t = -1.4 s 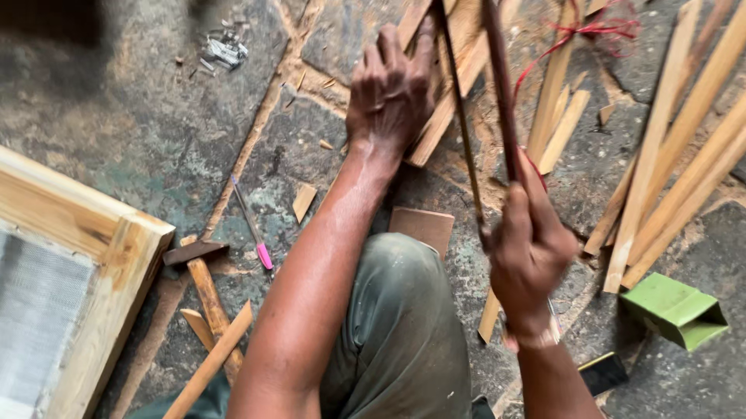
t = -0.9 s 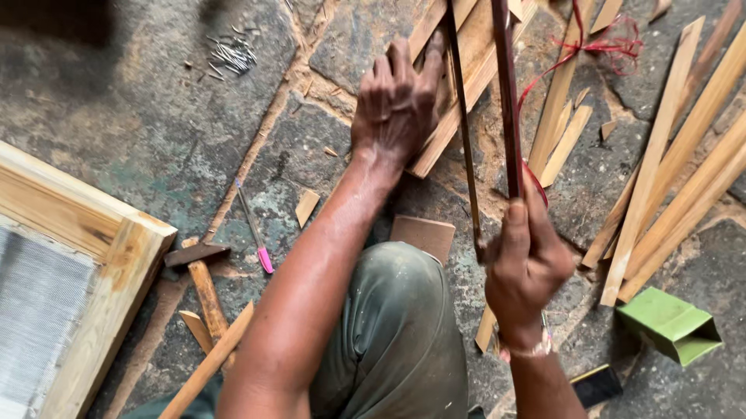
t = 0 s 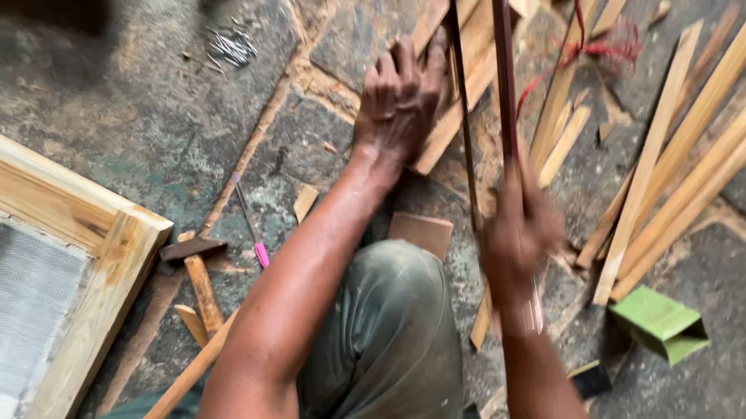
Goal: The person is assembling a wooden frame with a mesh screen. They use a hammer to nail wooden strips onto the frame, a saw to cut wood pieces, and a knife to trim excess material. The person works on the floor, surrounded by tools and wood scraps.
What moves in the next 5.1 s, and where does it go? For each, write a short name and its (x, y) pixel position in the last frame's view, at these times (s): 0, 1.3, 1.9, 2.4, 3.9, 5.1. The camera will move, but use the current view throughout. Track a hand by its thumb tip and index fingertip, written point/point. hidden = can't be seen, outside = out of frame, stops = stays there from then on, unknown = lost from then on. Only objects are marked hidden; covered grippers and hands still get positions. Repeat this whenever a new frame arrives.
hacksaw with dark red frame: (486, 99) (485, 38) (488, 35) (580, 48) outside hidden
left hand: (419, 63)/(433, 22) (427, 78)/(434, 35) (424, 76)/(434, 38) (454, 43)/outside outside unknown
right hand: (513, 156)/(515, 125) (512, 103)/(509, 76) (514, 135)/(513, 105) (571, 246)/(594, 209) unknown

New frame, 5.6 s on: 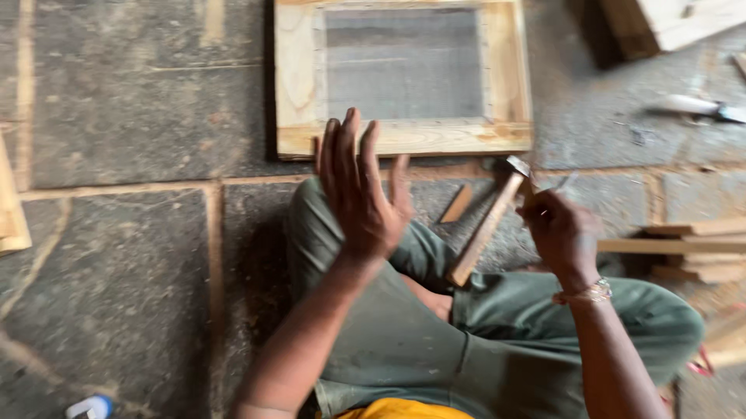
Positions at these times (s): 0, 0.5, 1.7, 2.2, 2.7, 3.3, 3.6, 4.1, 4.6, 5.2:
reddish-brown mitred wooden strip: (530, 196) (424, 115) (402, 141) (387, 163) (373, 180) (372, 185) (374, 181) stops
left hand: (410, 167)/(395, 132) (412, 129)/(414, 108) (389, 135)/(394, 116) (361, 164)/(367, 146) (337, 193)/(339, 178) (332, 202)/(334, 188) (334, 188)/(336, 180) (338, 177)/(343, 171) (345, 171)/(350, 163) (339, 181)/(345, 171)
right hand: (528, 210)/(527, 210) (510, 138)/(527, 115) (497, 143)/(503, 130) (490, 140)/(497, 128) (487, 143)/(495, 132) (487, 142)/(495, 131) (487, 143)/(495, 132) (483, 142)/(488, 125) (478, 147)/(489, 131) (483, 144)/(491, 130)

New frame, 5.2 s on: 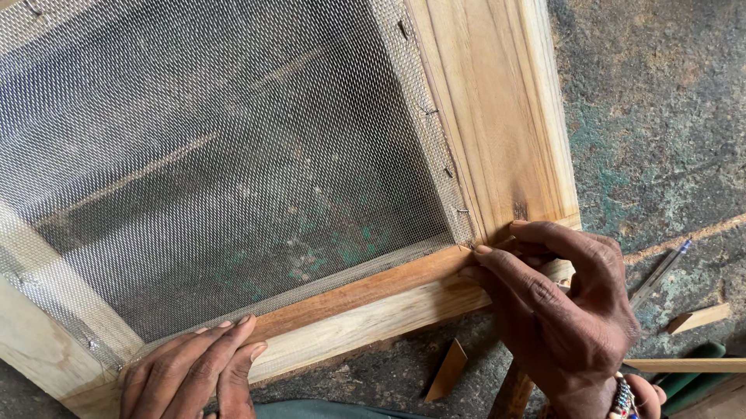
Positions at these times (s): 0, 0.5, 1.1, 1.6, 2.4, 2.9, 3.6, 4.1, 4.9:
reddish-brown mitred wooden strip: (303, 313) (303, 312) (306, 313) (308, 311) (335, 302) (295, 302) (276, 290) (313, 280) (285, 297)
left hand: (244, 357)/(247, 332) (244, 359)/(250, 332) (246, 362)/(254, 334) (242, 370)/(254, 330) (260, 338)/(263, 319) (263, 350)/(250, 310) (272, 312)/(269, 317) (264, 337)/(250, 311) (243, 335)/(242, 303)
right hand: (475, 267)/(487, 246) (476, 268)/(488, 245) (484, 273)/(497, 251) (466, 281)/(456, 252) (478, 296)/(495, 270) (280, 306)/(288, 287) (284, 285)/(289, 284) (460, 247)/(462, 246) (432, 267)/(435, 247)

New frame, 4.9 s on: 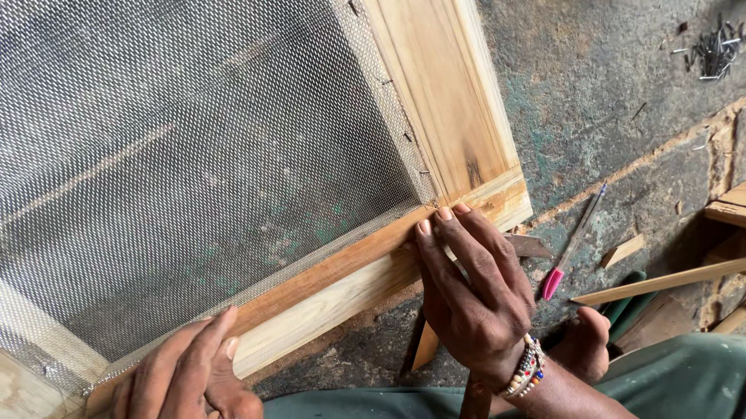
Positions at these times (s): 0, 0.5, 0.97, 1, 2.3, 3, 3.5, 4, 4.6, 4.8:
reddish-brown mitred wooden strip: (274, 300) (277, 295) (285, 287) (286, 287) (269, 328) (270, 317) (259, 311) (264, 306) (262, 277) (261, 278)
hammer with wooden handle: (480, 390) (480, 390) (480, 390) (480, 390) (480, 390) (480, 390) (480, 390) (480, 390) (523, 360) (572, 366)
left hand: (229, 353)/(223, 320) (225, 353)/(230, 315) (216, 341)/(225, 306) (215, 342)/(226, 306) (379, 183)/(386, 164) (411, 191)/(400, 172) (413, 198)/(411, 179) (400, 200)/(402, 193) (381, 190)/(385, 195) (379, 191)/(382, 197)
right hand: (419, 244)/(422, 223) (424, 228)/(423, 216) (426, 231)/(425, 216) (422, 234)/(425, 217) (712, 44)/(697, 44) (560, 108)/(546, 115) (440, 175)/(429, 184) (451, 244)/(463, 220) (508, 354)/(496, 325) (544, 403)/(565, 337)

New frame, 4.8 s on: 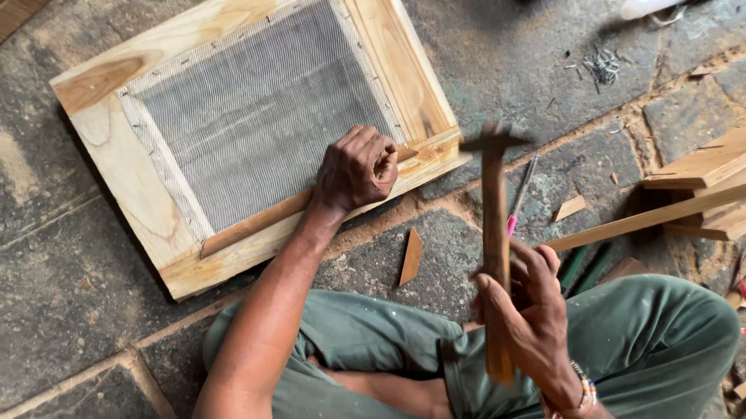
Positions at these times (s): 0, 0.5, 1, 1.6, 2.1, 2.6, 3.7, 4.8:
hammer with wooden handle: (497, 247) (449, 225) (454, 221) (454, 219) (454, 220) (454, 219) (472, 211) (465, 209)
left hand: (380, 152)/(383, 157) (386, 152)/(383, 158) (385, 153)/(382, 158) (387, 153)/(382, 159) (386, 151)/(382, 160) (366, 133)/(367, 95) (348, 120)/(351, 69) (382, 113)/(382, 82)
right hand: (486, 286)/(503, 243) (463, 278)/(471, 233) (466, 271)/(470, 230) (461, 269)/(467, 227) (468, 271)/(469, 234) (469, 268)/(473, 228) (483, 258)/(490, 219) (462, 245)/(465, 205)

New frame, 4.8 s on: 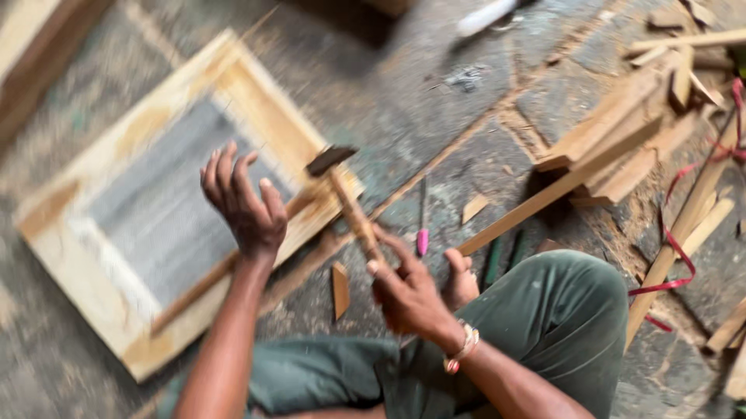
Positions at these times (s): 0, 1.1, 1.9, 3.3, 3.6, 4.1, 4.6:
reddish-brown mitred wooden strip: (233, 261) (233, 261) (233, 261) (244, 247) stops
hammer with wooden handle: (365, 236) (340, 224) (356, 232) (254, 317) (223, 329) (237, 319) (302, 296)
left hand: (269, 174)/(257, 151) (431, 88)/(426, 95) (286, 213)/(282, 205) (176, 299)/(165, 289) (182, 299)/(165, 290) (184, 297)/(158, 290) (171, 319)/(166, 317)
right hand: (372, 268)/(372, 231) (354, 297)/(359, 285) (366, 272)/(368, 232) (298, 353)/(268, 319) (270, 359)/(231, 333) (281, 349)/(249, 324) (332, 327)/(308, 300)

